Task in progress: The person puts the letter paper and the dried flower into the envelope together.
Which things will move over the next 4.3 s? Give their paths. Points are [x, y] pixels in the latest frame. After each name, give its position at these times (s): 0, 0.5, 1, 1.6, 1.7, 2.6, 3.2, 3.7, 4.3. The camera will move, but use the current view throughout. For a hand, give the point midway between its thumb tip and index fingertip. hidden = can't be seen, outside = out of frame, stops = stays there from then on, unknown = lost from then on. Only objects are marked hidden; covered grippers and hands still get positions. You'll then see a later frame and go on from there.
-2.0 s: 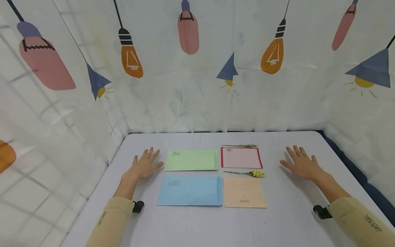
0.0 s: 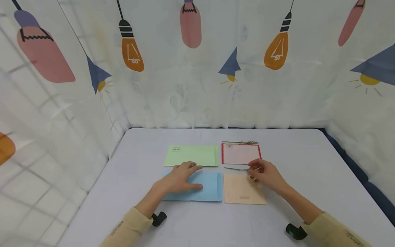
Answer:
peach letter paper: [244, 189] [244, 189] [244, 189] [244, 189] [244, 189] [244, 189] [245, 188] [244, 188] [246, 179]
left hand: [196, 179] [201, 190] [202, 190] [199, 189] [198, 189] [197, 190] stops
right hand: [244, 172] [226, 181] [214, 185] [211, 185] [212, 185] [250, 179] [252, 183] [254, 183] [258, 170]

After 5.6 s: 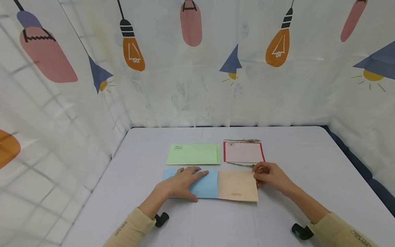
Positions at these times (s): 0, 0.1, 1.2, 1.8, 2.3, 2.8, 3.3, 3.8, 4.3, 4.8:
peach letter paper: [238, 186] [237, 186] [231, 184] [229, 183] [227, 183] [224, 183] [222, 183] [220, 183] hidden hidden
right hand: [248, 176] [247, 175] [238, 174] [234, 174] [228, 175] [223, 175] [220, 175] [217, 175] [219, 179] [238, 180]

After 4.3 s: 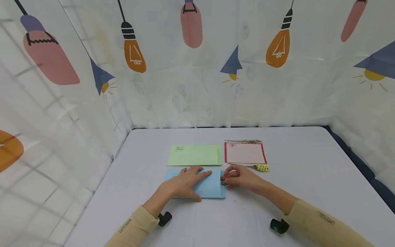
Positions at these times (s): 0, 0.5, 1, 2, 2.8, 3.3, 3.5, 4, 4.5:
yellow dried flower: [257, 167] [256, 167] [256, 167] [258, 168] [258, 165] [256, 171] [255, 175] [249, 182] [239, 182]
right hand: [220, 180] [239, 180] [257, 172] [261, 172] [261, 173] [261, 174] [260, 177] [255, 180] [243, 180]

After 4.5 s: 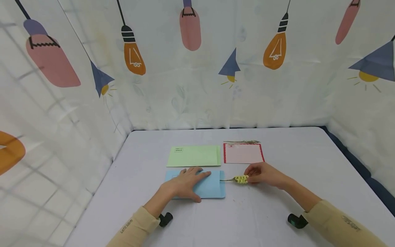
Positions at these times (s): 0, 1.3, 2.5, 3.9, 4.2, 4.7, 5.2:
yellow dried flower: [236, 179] [223, 183] hidden hidden hidden hidden hidden
left hand: [200, 189] [201, 188] [201, 188] [199, 157] stops
right hand: [242, 180] [221, 183] [222, 181] [213, 154] stops

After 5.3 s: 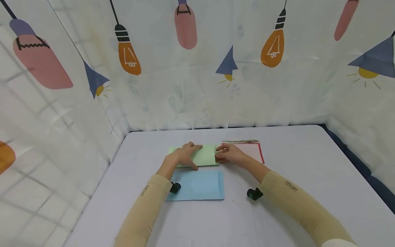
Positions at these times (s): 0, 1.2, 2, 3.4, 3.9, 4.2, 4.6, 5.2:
red-bordered pink letter paper: [245, 152] [245, 152] [242, 153] [241, 152] [235, 154] [234, 154] stops
right hand: [210, 155] [249, 149] [253, 148] [256, 145] [250, 145] [248, 146] [247, 148] [244, 146]

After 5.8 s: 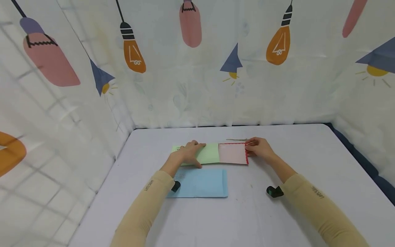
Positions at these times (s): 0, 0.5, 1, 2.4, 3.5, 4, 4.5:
red-bordered pink letter paper: [231, 154] [230, 153] [228, 153] [227, 153] [223, 153] stops
right hand: [241, 146] [237, 145] [234, 145] [231, 147] [224, 149] [218, 149] [216, 150]

